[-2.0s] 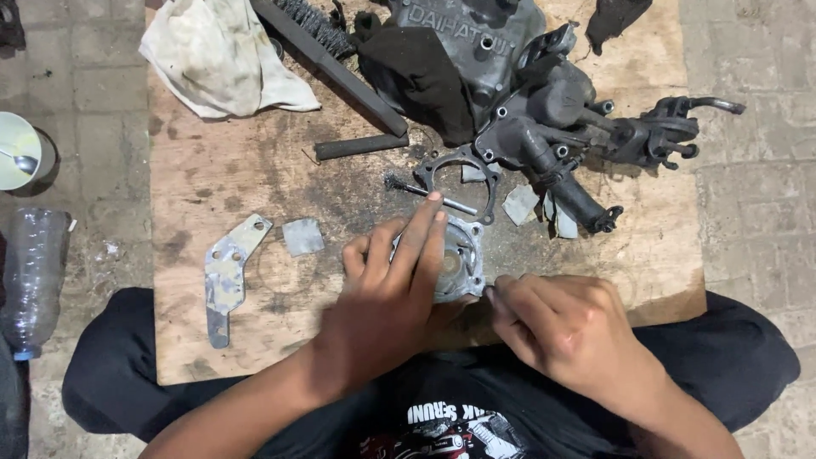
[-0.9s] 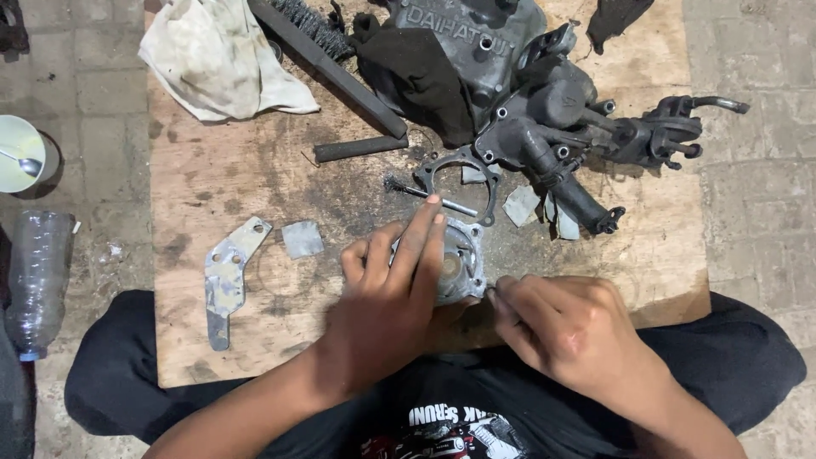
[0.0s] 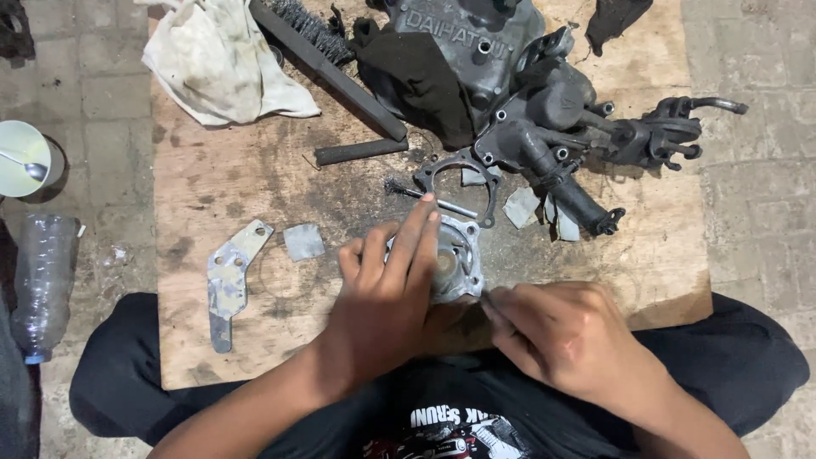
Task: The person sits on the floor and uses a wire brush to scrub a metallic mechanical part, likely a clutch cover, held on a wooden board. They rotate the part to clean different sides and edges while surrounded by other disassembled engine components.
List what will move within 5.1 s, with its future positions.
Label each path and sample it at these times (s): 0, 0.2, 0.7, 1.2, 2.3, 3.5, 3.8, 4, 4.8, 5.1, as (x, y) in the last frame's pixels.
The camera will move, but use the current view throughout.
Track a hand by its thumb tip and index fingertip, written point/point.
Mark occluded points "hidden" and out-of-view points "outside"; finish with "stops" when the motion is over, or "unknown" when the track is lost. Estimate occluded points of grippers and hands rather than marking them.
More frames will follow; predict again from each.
flat metal scraper blade: (485, 298) (487, 295) (484, 299) (517, 275) (483, 278) (482, 276) (490, 263) (487, 272) (484, 270) (479, 272)
left hand: (470, 292)/(431, 215) (468, 292)/(430, 214) (469, 293)/(426, 210) (429, 309)/(426, 216) (452, 296)/(421, 197) (457, 294)/(419, 196) (454, 291)/(419, 198) (455, 292)/(417, 197) (460, 303)/(416, 203) (471, 302)/(417, 203)
right hand: (500, 321)/(496, 303) (505, 310)/(505, 305) (501, 317)/(504, 302) (534, 298)/(524, 280) (501, 288)/(488, 288) (494, 287)/(487, 293) (509, 275)/(505, 280) (503, 274)/(499, 280) (508, 290)/(503, 275) (489, 283)/(496, 275)

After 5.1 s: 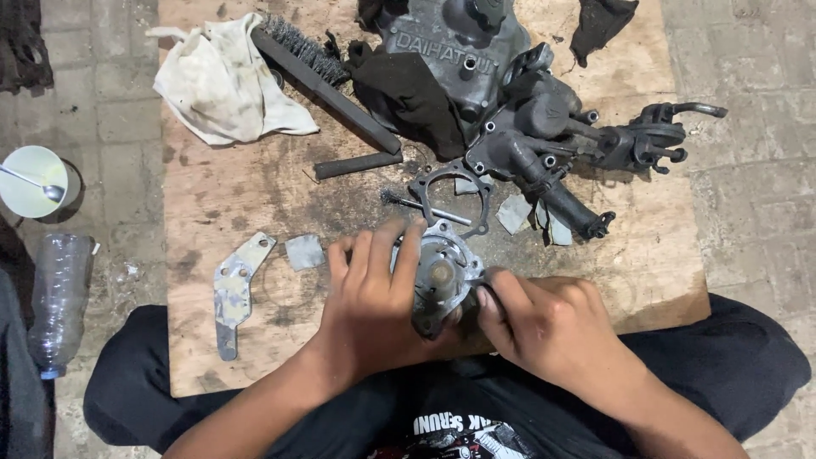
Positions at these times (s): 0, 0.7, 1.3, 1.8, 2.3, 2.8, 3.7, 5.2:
left hand: (472, 314)/(416, 219) (465, 310)/(427, 214) (461, 313)/(423, 216) (469, 308)/(425, 214) (462, 305)/(420, 213) (466, 312)/(420, 213) (466, 318)/(421, 215) (462, 333)/(425, 223)
right hand: (490, 295)/(496, 287) (511, 286)/(507, 296) (511, 288)/(508, 300) (513, 289)/(508, 305) (511, 288)/(513, 312) (518, 290)/(511, 299) (515, 298)/(510, 290) (513, 290)/(511, 305)

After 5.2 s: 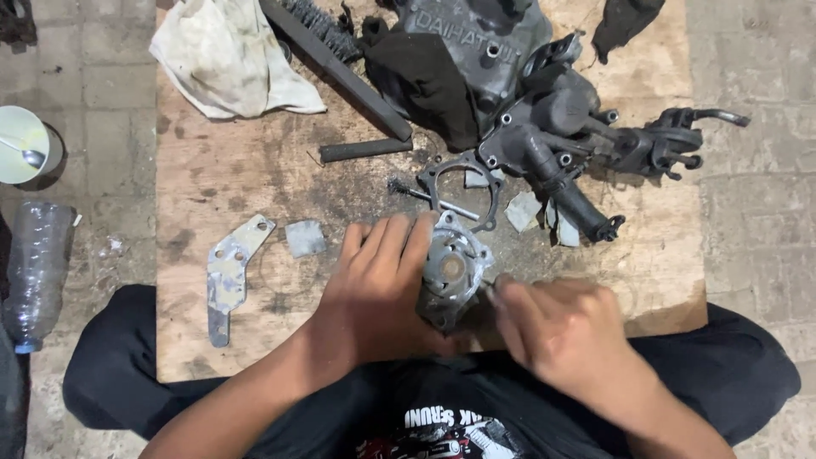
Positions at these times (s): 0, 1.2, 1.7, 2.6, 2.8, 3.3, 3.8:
round metal water pump: (451, 269) (448, 263) (445, 260) (439, 250) (440, 250) (432, 237) (441, 248)
flat metal scraper blade: (488, 284) (470, 300) (467, 310) (525, 235) (518, 234) (530, 248) (546, 267)
small thin wire brush: (435, 200) (435, 200) (435, 200) (435, 200) (435, 200) (471, 198) (509, 196)
dark ring-shaped gasket: (462, 190) (462, 190) (462, 190) (462, 190) (462, 190) (462, 190) (499, 201)
left hand: (461, 329)/(433, 213) (477, 324)/(424, 212) (477, 328)/(419, 203) (434, 328)/(432, 183) (433, 328)/(429, 190) (430, 299)/(412, 175) (436, 302)/(432, 185)
right hand: (515, 287)/(512, 302) (500, 303)/(496, 300) (500, 288)/(496, 319) (534, 232)/(532, 214) (529, 234)/(528, 220) (471, 208)/(470, 190) (531, 203)/(536, 190)

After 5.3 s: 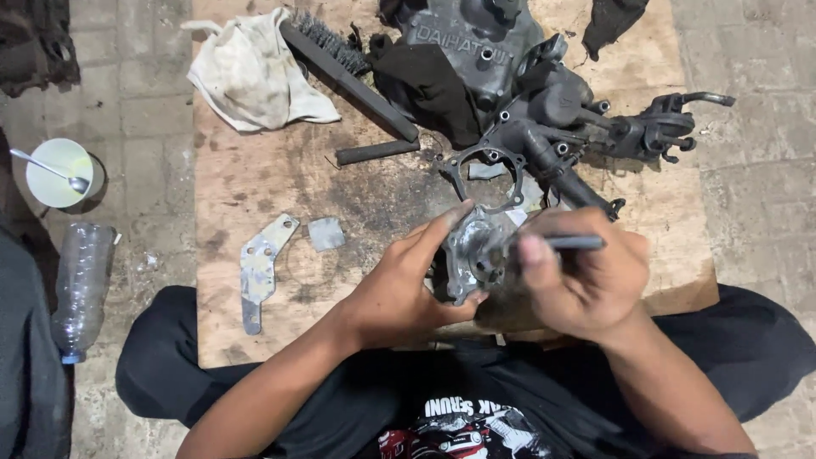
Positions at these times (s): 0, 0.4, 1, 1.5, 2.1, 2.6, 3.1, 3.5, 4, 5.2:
round metal water pump: (474, 255) (470, 254) (468, 253) (472, 257) (471, 258) (470, 257) (471, 257) (468, 261) (484, 249) (436, 246)
small thin wire brush: (551, 244) (520, 246) (519, 248) (542, 181) (557, 216) (568, 259) (550, 265) (558, 274) (549, 233) (538, 248)
left hand: (474, 296)/(472, 199) (473, 298)/(473, 203) (478, 301)/(475, 202) (473, 297)/(476, 203) (478, 300)/(479, 204) (469, 307)/(476, 206) (460, 307)/(478, 203) (454, 309)/(475, 206) (476, 293)/(474, 198) (468, 265)/(442, 215)
right hand: (527, 239)/(521, 238) (495, 234)/(498, 226) (490, 248)/(491, 241) (541, 181)/(539, 179) (551, 222)/(538, 221) (545, 272)/(542, 270) (536, 294)/(547, 290) (534, 300)/(543, 305) (505, 268)/(511, 234) (537, 260)/(513, 247)

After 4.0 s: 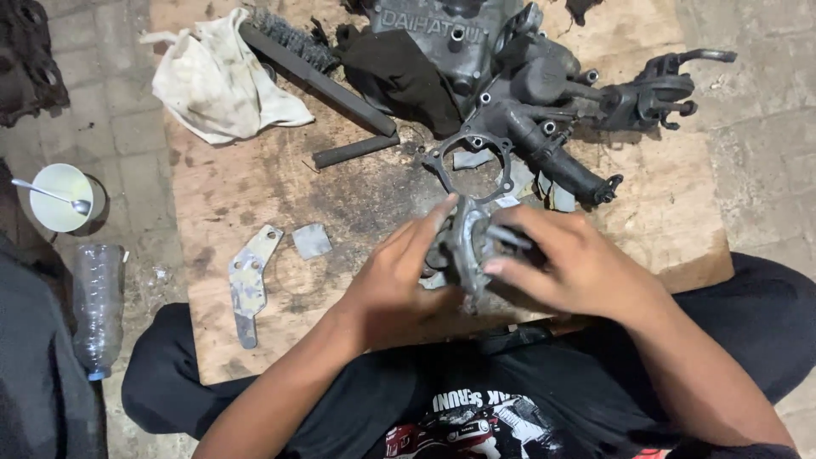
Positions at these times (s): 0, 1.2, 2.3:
round metal water pump: (467, 247) (414, 249) (436, 258)
left hand: (463, 292)/(451, 194) (449, 265)/(418, 216) (466, 280)/(444, 225)
right hand: (489, 265)/(492, 230) (523, 255)/(497, 242) (512, 231)/(524, 271)

